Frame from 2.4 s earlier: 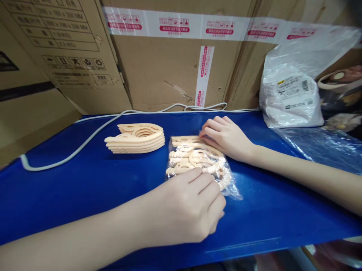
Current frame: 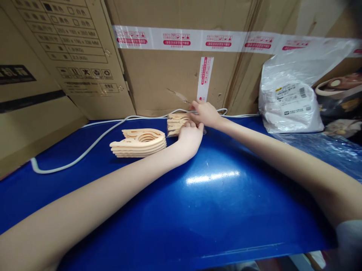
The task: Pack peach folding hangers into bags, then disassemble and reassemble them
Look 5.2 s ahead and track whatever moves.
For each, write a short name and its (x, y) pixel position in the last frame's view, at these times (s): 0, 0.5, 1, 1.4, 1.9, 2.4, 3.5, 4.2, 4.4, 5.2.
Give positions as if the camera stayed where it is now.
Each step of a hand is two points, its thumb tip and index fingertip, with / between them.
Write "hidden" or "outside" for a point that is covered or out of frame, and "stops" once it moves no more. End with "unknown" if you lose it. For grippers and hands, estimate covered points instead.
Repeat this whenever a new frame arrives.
clear plastic bag: (325, 153) (316, 155) (274, 173) (234, 191) (219, 186) (224, 192) (215, 184) (206, 186) (203, 184) (212, 181)
left hand: (200, 138)/(198, 128) (201, 148)/(200, 130) (208, 194)/(210, 167) (200, 187)/(195, 168) (202, 198)/(193, 161) (193, 211)/(188, 160) (184, 227)/(190, 162) (173, 207)/(194, 146) (152, 159)/(161, 122) (140, 143)/(140, 125)
right hand: (190, 113)/(191, 110) (250, 131)/(257, 130) unknown

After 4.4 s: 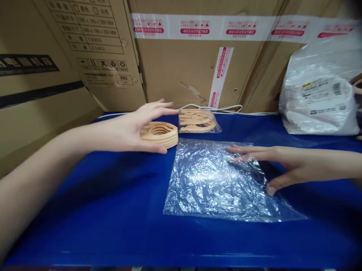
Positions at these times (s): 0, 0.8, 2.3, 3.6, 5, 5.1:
clear plastic bag: (222, 181) (229, 178) (200, 200) (199, 201) (207, 205) (208, 205)
peach folding hanger: (156, 130) (155, 127) (212, 159) (250, 162) (202, 163) (201, 162)
left hand: (170, 151)/(180, 113) (158, 133)/(157, 116) (211, 189)/(211, 134) (198, 241)/(209, 161) (226, 258)/(229, 185) (227, 258)/(230, 186)
right hand: (263, 189)/(230, 158) (267, 179)/(243, 150) (242, 165)/(231, 170) (261, 176)/(238, 137) (224, 173)/(214, 150) (226, 172)/(214, 147)

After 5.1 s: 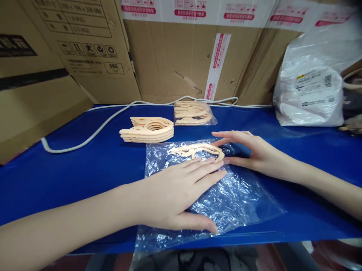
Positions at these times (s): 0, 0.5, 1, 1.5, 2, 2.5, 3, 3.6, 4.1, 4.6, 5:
clear plastic bag: (204, 192) (203, 196) (202, 193) (201, 193) (210, 188) stops
peach folding hanger: (197, 153) (191, 157) (179, 159) (184, 159) (188, 159) (191, 158) stops
peach folding hanger: (149, 125) (149, 125) (149, 125) (149, 125) (149, 125) (149, 125) (149, 125) (149, 125) (153, 125) (211, 156) (212, 155)
left hand: (222, 238)/(225, 173) (223, 236)/(231, 179) (217, 222)/(229, 177) unknown
right hand: (221, 160)/(210, 136) (219, 161)/(210, 141) (230, 180)/(209, 148) (231, 177)/(208, 142) (232, 173)/(213, 142) (232, 170)/(212, 141) (236, 157)/(218, 133) (239, 151)/(225, 136) (238, 150)/(225, 137) (243, 161)/(238, 114) (243, 158)/(230, 121)

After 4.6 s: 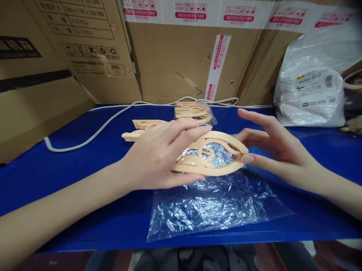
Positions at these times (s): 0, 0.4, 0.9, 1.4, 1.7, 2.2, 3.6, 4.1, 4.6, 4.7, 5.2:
peach folding hanger: (208, 154) (209, 153) (209, 152) (209, 156) (217, 162) hidden (230, 180) (212, 191) (204, 198) (204, 198) (198, 198)
left hand: (201, 172)/(205, 129) (205, 177)/(211, 130) (204, 179)/(205, 128) (206, 179)/(207, 137) (216, 192)/(211, 141) (165, 221)/(198, 141) (190, 167)/(191, 146) (182, 157)/(182, 151) unknown
right hand: (240, 160)/(235, 113) (240, 157)/(228, 120) (239, 155)/(225, 120) (231, 180)/(233, 118) (226, 192)/(229, 132) unknown

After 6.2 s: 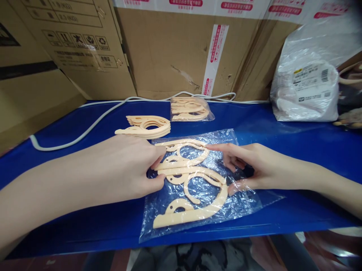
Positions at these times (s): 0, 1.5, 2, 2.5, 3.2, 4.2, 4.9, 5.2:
peach folding hanger: (145, 124) (145, 124) (145, 124) (145, 124) (145, 124) (147, 122) (218, 158) (220, 160)
right hand: (230, 193)/(204, 147) (227, 197)/(204, 149) (227, 195)/(205, 149) (226, 191)/(204, 148) (236, 151)/(219, 128) (236, 150)/(220, 128) (228, 183)/(220, 131) (227, 194)/(216, 138)

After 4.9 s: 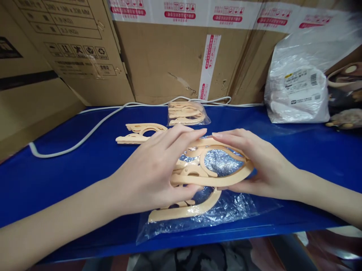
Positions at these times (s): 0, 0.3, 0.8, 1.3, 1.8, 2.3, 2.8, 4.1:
clear plastic bag: (201, 192) (201, 192) (201, 192) (201, 186) (199, 186) (203, 185) (201, 182) (209, 188)
peach folding hanger: (179, 157) (179, 157) (179, 157) (181, 157) (179, 157) (186, 157) (185, 156) (189, 160)
peach folding hanger: (186, 202) (186, 202) (186, 202) (186, 202) (186, 202) (190, 197) (188, 192) (197, 199)
peach folding hanger: (209, 162) (212, 164) (260, 129) (237, 148) (211, 154) (196, 153) (193, 153) (194, 157)
left hand: (197, 177)/(212, 134) (202, 184)/(211, 140) (154, 137)/(165, 137) (153, 146)/(163, 151) (157, 147)/(159, 149) (168, 149)/(165, 152) (163, 146)/(170, 145) (167, 150)/(166, 154)
right hand: (219, 186)/(210, 137) (218, 196)/(206, 143) (265, 138)/(249, 103) (245, 164)/(225, 126) (228, 170)/(213, 130) (219, 162)/(209, 127) (218, 158)/(207, 133) (218, 165)/(204, 133)

